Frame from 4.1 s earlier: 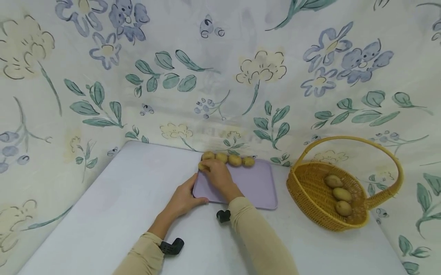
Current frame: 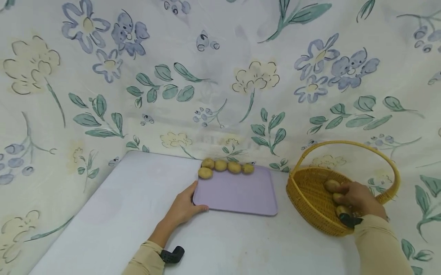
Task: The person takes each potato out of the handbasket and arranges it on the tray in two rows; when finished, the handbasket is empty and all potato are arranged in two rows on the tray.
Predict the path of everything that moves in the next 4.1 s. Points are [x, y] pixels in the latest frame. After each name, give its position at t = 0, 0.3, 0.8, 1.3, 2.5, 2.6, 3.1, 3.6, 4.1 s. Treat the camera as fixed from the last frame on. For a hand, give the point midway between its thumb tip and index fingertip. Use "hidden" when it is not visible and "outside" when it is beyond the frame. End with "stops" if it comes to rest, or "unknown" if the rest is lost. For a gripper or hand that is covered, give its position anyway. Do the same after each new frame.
yellow-brown potato: [340, 199] [339, 198] [339, 199] [334, 195] [312, 178] [303, 178] [275, 174] [238, 171] [225, 172]
right hand: [330, 195] [328, 195] [329, 196] [324, 189] [305, 174] [297, 175] [268, 172] [229, 171] [216, 172]

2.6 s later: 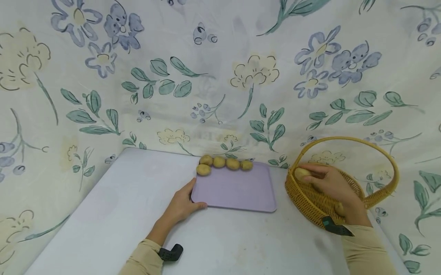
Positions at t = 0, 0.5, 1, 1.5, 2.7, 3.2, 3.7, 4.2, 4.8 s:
yellow-brown potato: [302, 175] [274, 171] [237, 168] [223, 169] [217, 170] stops
right hand: [296, 172] [267, 169] [228, 168] [214, 169] [208, 171] [207, 171] [208, 170] [211, 166] [248, 173]

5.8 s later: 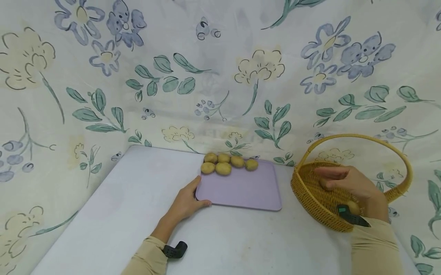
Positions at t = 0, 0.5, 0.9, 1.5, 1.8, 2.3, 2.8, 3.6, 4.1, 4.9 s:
yellow-brown potato: [327, 183] [327, 183] [327, 183] [327, 182] [327, 182] [327, 182] [328, 180] [327, 171] [329, 172] [288, 172]
right hand: [316, 177] [321, 173] [324, 175] [323, 178] [322, 180] [320, 180] [321, 178] [325, 169] [328, 170] [285, 169]

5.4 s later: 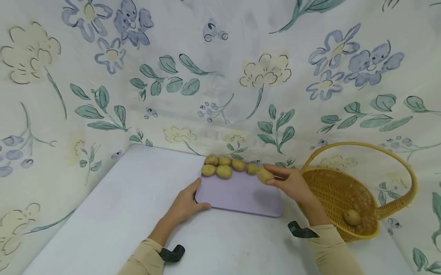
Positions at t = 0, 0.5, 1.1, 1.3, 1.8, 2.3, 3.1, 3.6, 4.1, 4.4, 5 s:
yellow-brown potato: [265, 176] [248, 173] [240, 175] stops
right hand: [261, 174] [242, 173] [232, 176] [232, 177] [233, 175] [234, 175] [233, 174] [240, 169] [280, 182] [311, 194] [330, 203]

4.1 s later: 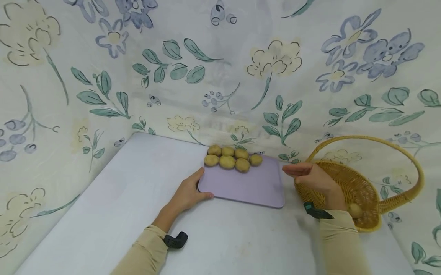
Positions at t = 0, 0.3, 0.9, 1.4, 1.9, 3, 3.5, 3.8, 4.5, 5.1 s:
yellow-brown potato: [354, 210] [354, 210] [354, 210] [353, 209] [351, 208] [344, 195] [330, 182] [307, 177] [265, 167] [256, 169]
right hand: [283, 175] [314, 187] [333, 196] [336, 202] [339, 207] [331, 191] [323, 177] [299, 174] [256, 164] [250, 164]

